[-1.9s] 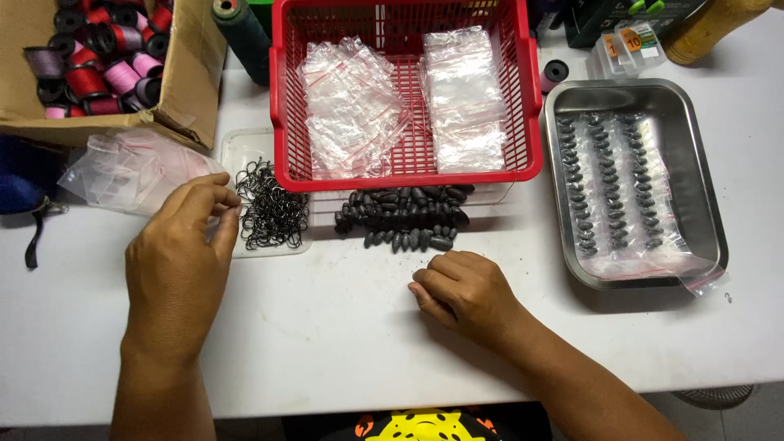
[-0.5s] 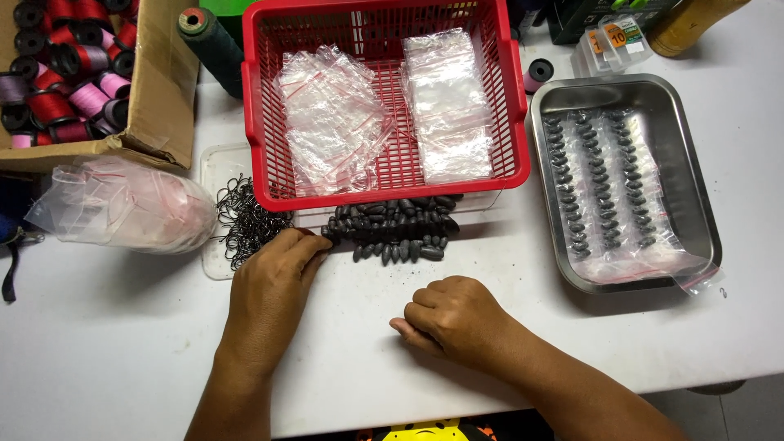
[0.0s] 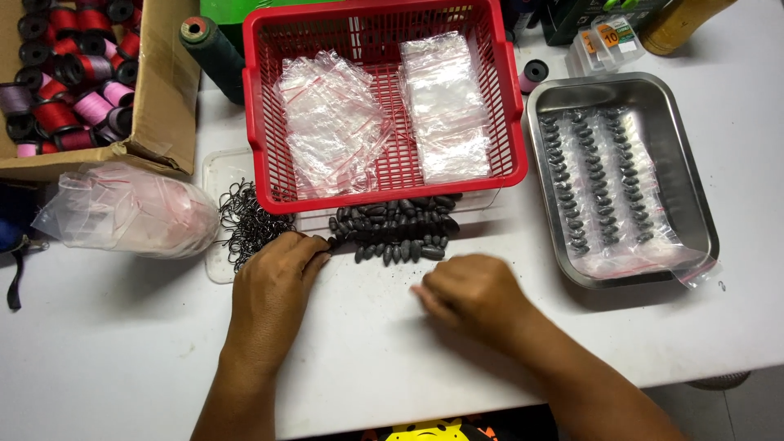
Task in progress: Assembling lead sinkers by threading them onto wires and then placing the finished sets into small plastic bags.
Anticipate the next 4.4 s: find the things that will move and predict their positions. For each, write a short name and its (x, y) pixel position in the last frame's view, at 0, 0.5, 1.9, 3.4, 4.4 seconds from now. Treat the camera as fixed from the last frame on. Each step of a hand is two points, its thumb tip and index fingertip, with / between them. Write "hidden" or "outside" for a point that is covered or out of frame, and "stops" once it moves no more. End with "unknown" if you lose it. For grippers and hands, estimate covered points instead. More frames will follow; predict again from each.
small oval lead sinker: (332, 244) (321, 244) (368, 203) (394, 215) (412, 222)
thin metal wire: hidden hidden (429, 205) (444, 205) (431, 212)
left hand: (325, 259)/(325, 252) (322, 253)/(318, 241) (377, 204)/(369, 191) (406, 218)/(401, 207) (421, 229)/(418, 213)
right hand: (414, 286)/(437, 296) (505, 183)/(502, 174) (445, 207)/(434, 197) (475, 208)/(456, 207) (452, 210)/(440, 203)

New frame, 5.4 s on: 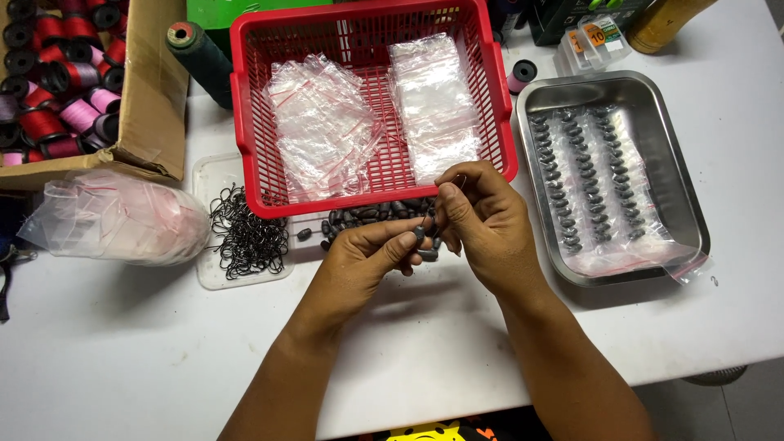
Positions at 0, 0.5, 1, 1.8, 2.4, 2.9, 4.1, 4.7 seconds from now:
thin metal wire: (430, 212) (427, 222) (424, 223) (429, 226) (423, 230) hidden (420, 232) (417, 232)
left hand: (414, 235)/(427, 217) (418, 239)/(424, 220) (417, 237)/(424, 221) (419, 242)/(427, 234) stops
right hand: (445, 185)/(438, 181) (441, 191)/(437, 188) (434, 192)/(430, 191) (440, 187)/(436, 196) (438, 190)/(439, 198) (440, 193)/(439, 202) (434, 193)/(423, 212) (432, 196)/(421, 215)

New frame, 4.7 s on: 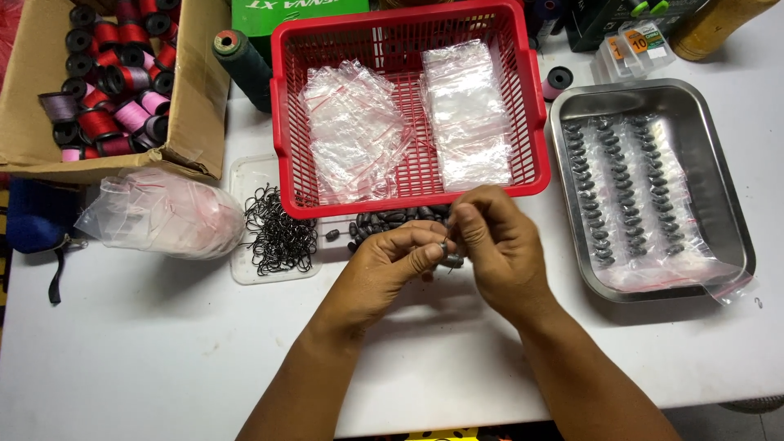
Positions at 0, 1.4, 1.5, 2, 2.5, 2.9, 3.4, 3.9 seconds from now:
right hand: (462, 204)/(450, 222) (441, 215)/(444, 243) (467, 201)/(456, 228) (473, 200)/(469, 235) (444, 216)/(444, 241) (462, 205)/(459, 234) (461, 203)/(456, 229) (441, 215)/(445, 229)

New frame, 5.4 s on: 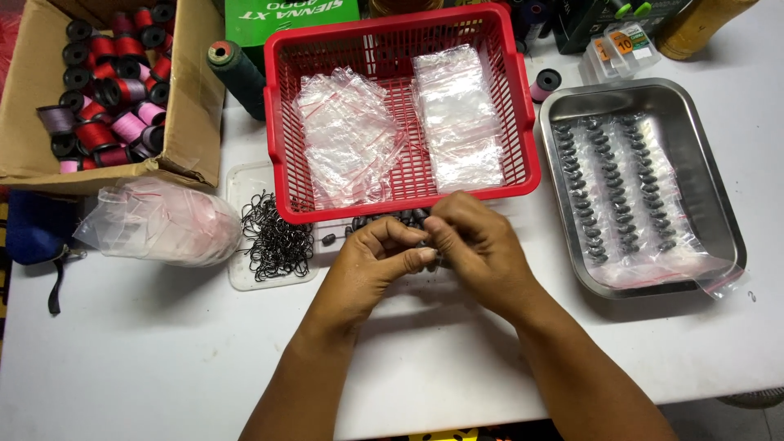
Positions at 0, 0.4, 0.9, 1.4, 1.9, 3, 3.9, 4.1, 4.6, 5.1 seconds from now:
thin metal wire: hidden (438, 236) (439, 237) (441, 236) (438, 236) (437, 234) (438, 234) (438, 234) (442, 236) (473, 207)
left hand: (435, 253)/(423, 243) (439, 255)/(433, 246) (431, 241)/(447, 245) (431, 243)/(441, 252) (434, 253)/(423, 246) (425, 238)/(446, 252) (436, 248)/(432, 244) (427, 240)/(436, 246) (427, 239)/(443, 256) (433, 245)/(435, 232)
right hand: (428, 217)/(430, 241) (451, 204)/(449, 230) (451, 202)/(447, 223) (456, 202)/(456, 225) (442, 207)/(448, 227) (447, 204)/(451, 225) (440, 211)/(446, 234) (448, 207)/(451, 228) (454, 200)/(457, 229) (526, 176)/(499, 201)

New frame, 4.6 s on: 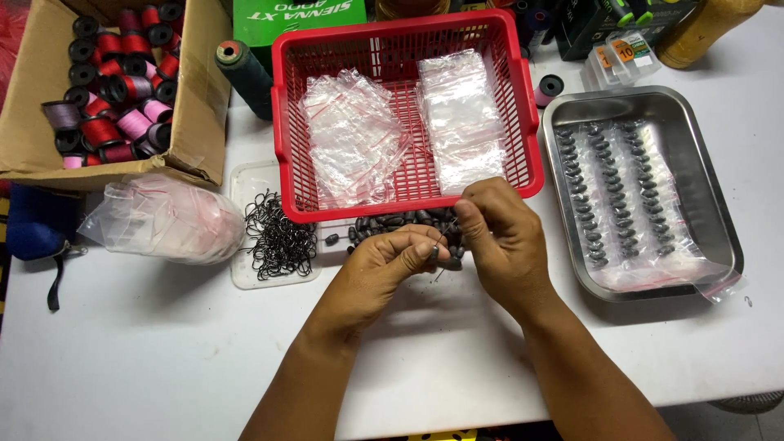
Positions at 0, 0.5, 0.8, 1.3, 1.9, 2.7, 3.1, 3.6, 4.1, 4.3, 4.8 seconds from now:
small oval lead sinker: (434, 251) (431, 238) (434, 234) (419, 231) (405, 221) (415, 228) (417, 230) (391, 217) (385, 215) (386, 215) (359, 210)
thin metal wire: (447, 236) (478, 208) (481, 213) (482, 210) (479, 211) (617, 186) (689, 202) (556, 186) (520, 199) (515, 199) hidden
left hand: (432, 239)/(447, 256) (439, 245)/(440, 233) (440, 241)/(443, 226) (425, 235)/(425, 218) (399, 221)/(411, 214) (419, 235)/(416, 225) (420, 238)/(420, 226) (389, 219)/(390, 208) (385, 216)/(383, 208) (387, 218)/(386, 208) (356, 211)/(356, 205)
right hand: (460, 201)/(462, 229) (532, 178)/(504, 202) (523, 186)/(502, 198) (517, 187)/(500, 196) (516, 189)/(498, 198) (645, 180)/(652, 178) (736, 194)/(736, 202) (565, 154)/(560, 162) (529, 167)/(528, 175) (522, 170)/(522, 175) (571, 177)/(553, 173)

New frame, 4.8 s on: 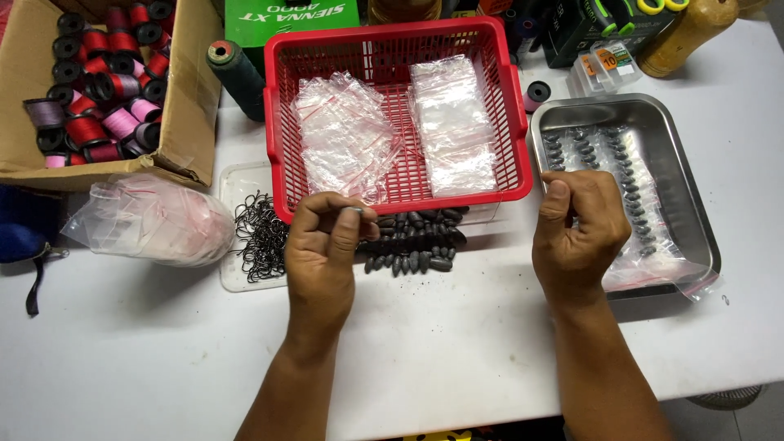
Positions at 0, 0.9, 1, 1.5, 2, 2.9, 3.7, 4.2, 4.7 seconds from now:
small oval lead sinker: (354, 211) (451, 283) (450, 282) (450, 286) (379, 227) (397, 223) (452, 261) (439, 253) (422, 240)
small clear zip bag: hidden hidden (340, 164) (338, 162) (398, 136) (427, 206) (473, 233) (452, 229) (440, 221)
left hand: (352, 211)/(351, 205) (460, 293)/(460, 276) (457, 291)/(457, 276) (460, 298)/(451, 288) (388, 236)/(385, 216) (406, 230)/(403, 213) (460, 267)/(455, 249) (447, 258)/(445, 241) (427, 249)/(427, 232)
right hand: (561, 178)/(544, 175) (365, 179)/(350, 162) (359, 182)/(339, 164) (343, 164)/(355, 171) (434, 125)/(414, 143) (461, 198)/(457, 190) (508, 200)/(485, 227) (460, 234)/(463, 233) (470, 222)/(453, 208)

